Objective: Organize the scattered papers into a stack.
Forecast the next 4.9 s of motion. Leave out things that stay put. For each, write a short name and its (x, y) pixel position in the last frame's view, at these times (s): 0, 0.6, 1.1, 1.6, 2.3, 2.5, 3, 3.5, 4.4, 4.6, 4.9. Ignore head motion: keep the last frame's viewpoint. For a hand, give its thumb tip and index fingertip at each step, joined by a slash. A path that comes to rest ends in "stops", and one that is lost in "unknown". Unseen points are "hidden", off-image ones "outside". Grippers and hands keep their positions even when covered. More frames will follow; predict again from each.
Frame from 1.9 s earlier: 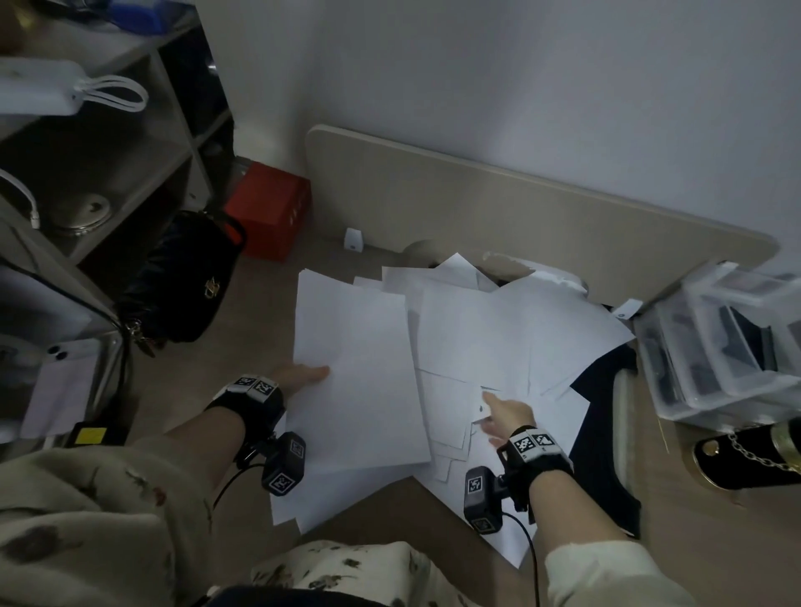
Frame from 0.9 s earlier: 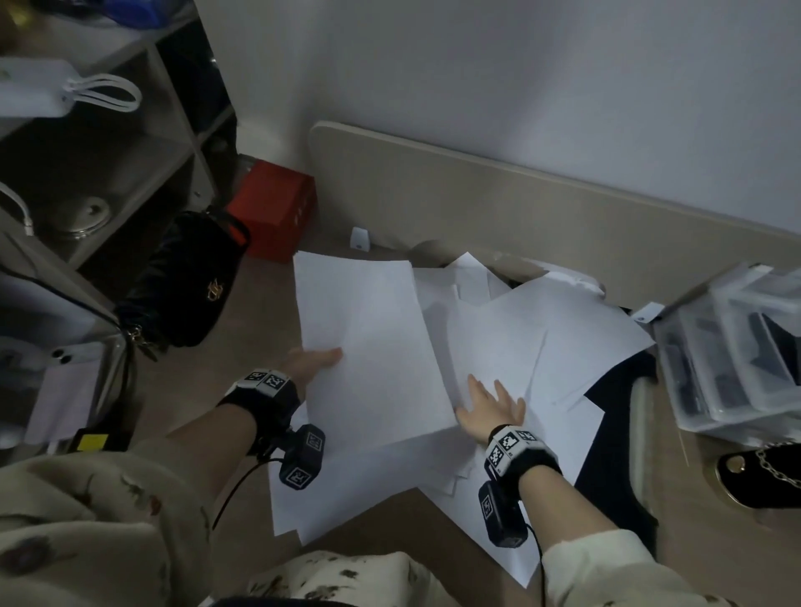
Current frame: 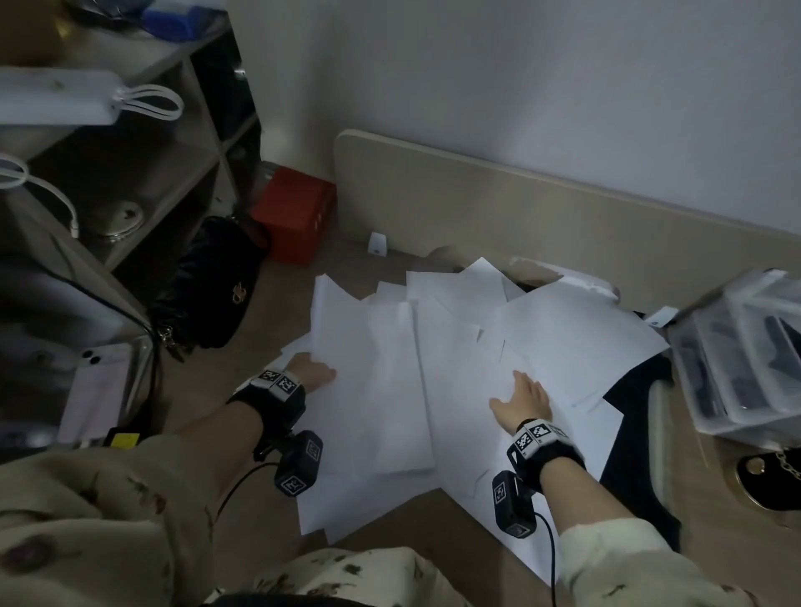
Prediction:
stack of white paper: (368, 384) (361, 376) (357, 382) (359, 381) (370, 389) (370, 382) (350, 381) (377, 396) (380, 408) (388, 404) (405, 396)
white paper sheet: (469, 400) (466, 398) (529, 325) (379, 375) hidden hidden hidden hidden hidden hidden hidden
white paper sheet: hidden hidden hidden (458, 354) (443, 348) (419, 373) hidden hidden hidden hidden hidden
few white paper sheets: hidden hidden hidden hidden hidden (525, 424) (508, 365) (545, 351) (454, 388) (430, 388) hidden
left hand: (334, 369)/(320, 366) (330, 372)/(323, 369) (328, 373)/(317, 371) (334, 341)/(327, 368) (329, 380)/(322, 370) (323, 379)/(321, 369) (306, 382)/(301, 376) (335, 389)/(325, 392) (372, 383)/(357, 390) (376, 376)/(347, 388) (374, 387)/(352, 392)
right hand: (494, 398)/(519, 370) (506, 407)/(508, 404) (566, 381)/(578, 383) (421, 400)/(420, 403) (447, 397)/(445, 410) (454, 396)/(464, 404) (565, 401)/(569, 402) (606, 402)/(596, 415) (518, 459)/(528, 462) (493, 451)/(509, 458) (493, 418)/(499, 429)

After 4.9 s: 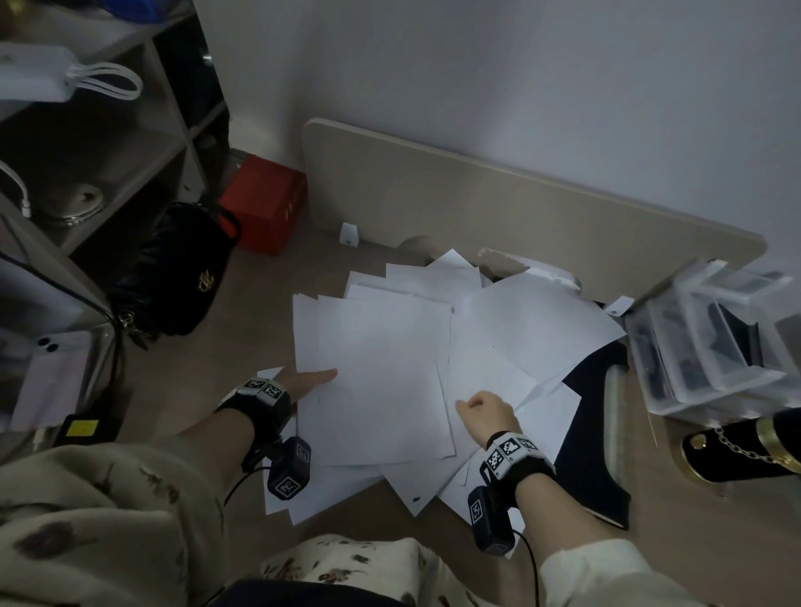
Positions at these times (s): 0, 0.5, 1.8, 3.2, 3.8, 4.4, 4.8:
stack of white paper: (373, 382) (372, 382) (363, 390) (341, 391) (340, 393) stops
white paper sheet: (482, 375) (482, 375) (463, 391) hidden hidden hidden hidden
white paper sheet: hidden hidden hidden (450, 344) (442, 355) (473, 319) (354, 397)
left hand: (342, 372)/(321, 378) (336, 376)/(313, 375) (331, 371)/(313, 375) (301, 384)/(294, 380) (297, 380)/(289, 382) (299, 366)/(299, 380) (313, 365)/(309, 381)
right hand: (457, 401)/(463, 411) (428, 401)/(429, 411) (465, 426)/(466, 431) (457, 378)/(486, 368) (462, 379)/(473, 387) (484, 344)/(505, 362) (398, 370)/(399, 375)

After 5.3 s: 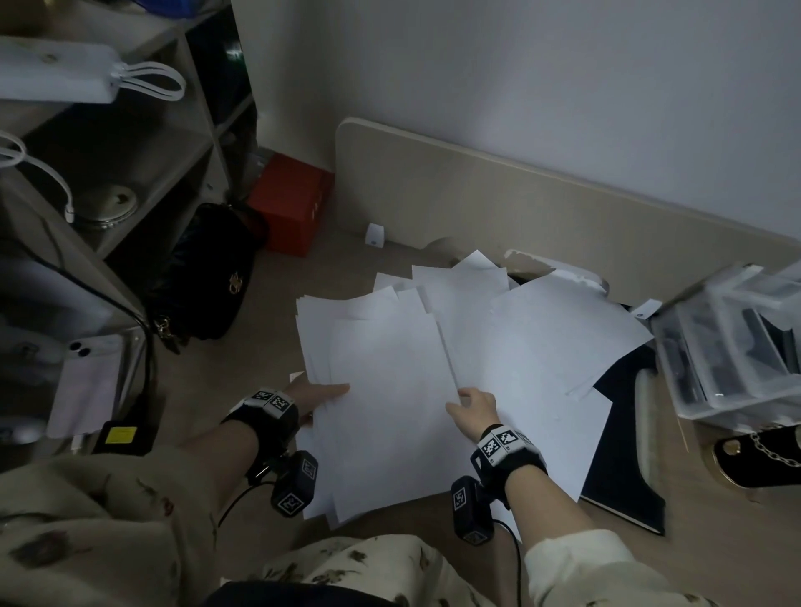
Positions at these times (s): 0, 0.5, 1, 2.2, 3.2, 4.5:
stack of white paper: (380, 403) (359, 394) (356, 387) (390, 395) (381, 394) (374, 414)
white paper sheet: hidden hidden hidden hidden (516, 474) (503, 413)
left hand: (351, 390)/(344, 388) (313, 380)/(293, 378) (314, 378)/(291, 374) (349, 382)/(326, 383) (339, 386)/(316, 385) (332, 401)/(313, 399)
right hand: (451, 404)/(461, 392) (458, 403)/(478, 394) (495, 385)/(504, 387) (543, 411)/(557, 401) (532, 357)/(549, 379) (512, 482)/(516, 479)

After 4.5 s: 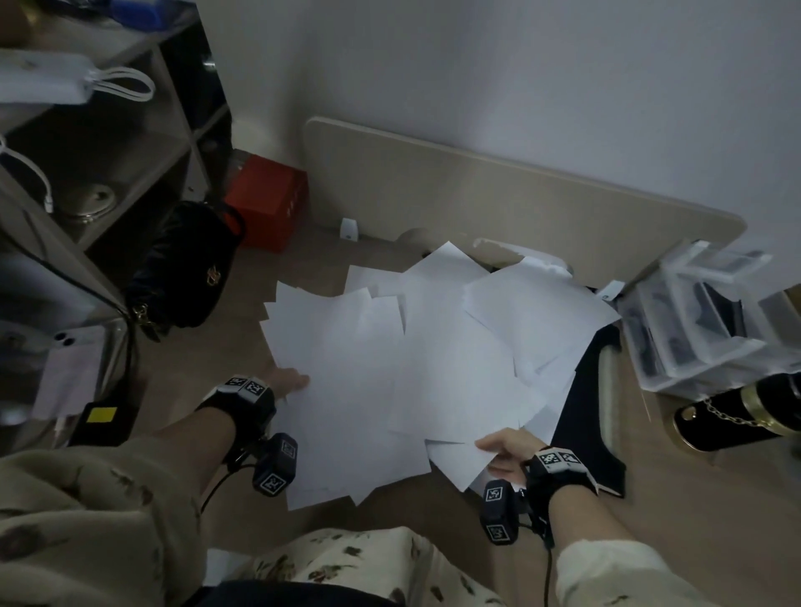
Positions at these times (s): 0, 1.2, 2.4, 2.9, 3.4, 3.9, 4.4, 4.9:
stack of white paper: (347, 394) (348, 400) (353, 396) (364, 391) (363, 386) (363, 389) (357, 414) (360, 393)
white paper sheet: (469, 388) (489, 372) (374, 394) hidden hidden hidden hidden hidden
white paper sheet: hidden hidden (485, 407) (485, 407) (485, 407) (490, 386) (423, 278) (370, 396)
left hand: (306, 382)/(288, 383) (305, 382)/(292, 389) (307, 336)/(299, 346) (322, 374)/(311, 363) (322, 370)/(309, 371) (324, 372)/(308, 370) (328, 372)/(316, 368) (322, 323)/(325, 341)
right hand: (477, 451)/(481, 449) (510, 412)/(511, 419) (430, 424)/(434, 433) (517, 412)/(550, 411) (521, 421)/(557, 436) (506, 361)/(518, 378) (459, 286)/(454, 289) (419, 375)/(422, 369)

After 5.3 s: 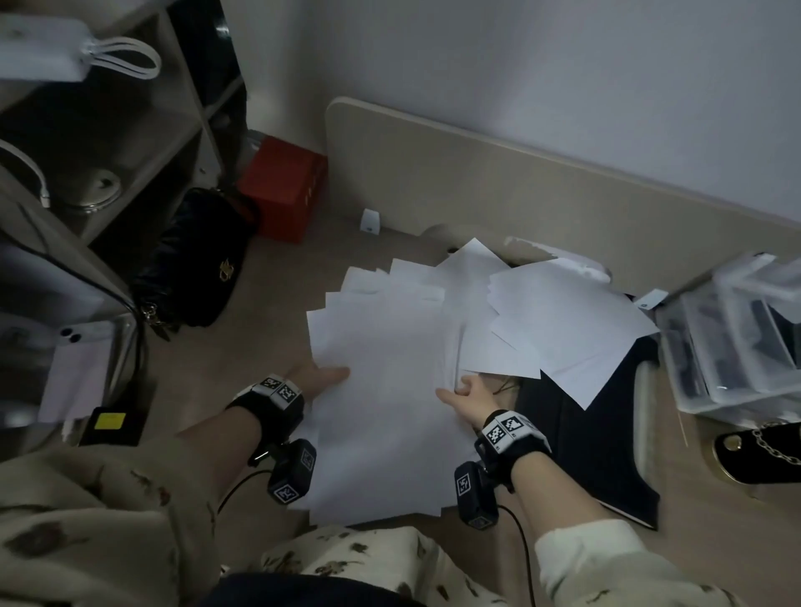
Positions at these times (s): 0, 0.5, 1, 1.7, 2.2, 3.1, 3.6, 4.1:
stack of white paper: (382, 400) (432, 338) (446, 331) (441, 325) (409, 318) (406, 322) (405, 335) (403, 343)
left hand: (349, 371)/(345, 365) (388, 324)/(384, 322) (401, 319)/(387, 299) (390, 244)/(358, 225) (358, 260)/(341, 250) (333, 221)/(321, 214) (344, 221)/(313, 211) (335, 231)/(316, 216)
right hand: (434, 390)/(461, 379) (478, 346)/(487, 341) (491, 347)/(518, 343) (483, 321)/(500, 297) (447, 327)/(464, 311) (516, 237)/(500, 260) (513, 262)/(514, 260) (510, 267)/(507, 271)

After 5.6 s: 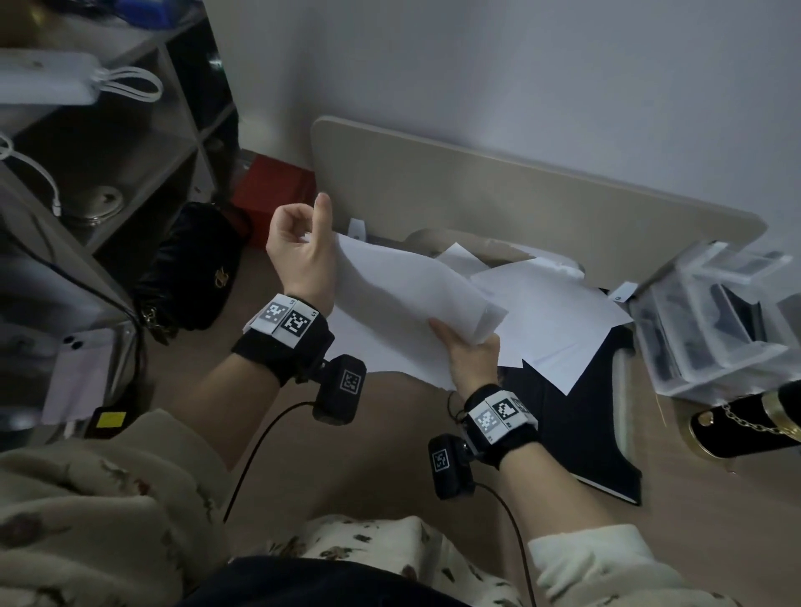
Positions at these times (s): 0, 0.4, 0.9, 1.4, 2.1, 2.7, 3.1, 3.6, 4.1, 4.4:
stack of white paper: (400, 309) (402, 304) (406, 298) (411, 298) (411, 306) (411, 306) (411, 309) (405, 308) (387, 346) (383, 366)
left hand: (321, 194)/(319, 219) (375, 286)/(363, 265) (380, 295)/(373, 289) (366, 222)/(360, 226) (358, 229)/(344, 221) (362, 231)/(350, 224) (384, 286)/(376, 262) (341, 295)/(336, 253) (373, 330)/(362, 329) (345, 332)/(344, 333)
right hand: (430, 322)/(443, 316) (437, 318)/(451, 305) (439, 305)/(443, 299) (492, 245)/(489, 250) (501, 262)/(499, 261) (496, 265)/(499, 259) (441, 320)/(452, 308) (445, 302)/(464, 312) (409, 318)/(425, 314) (443, 349)/(461, 327)

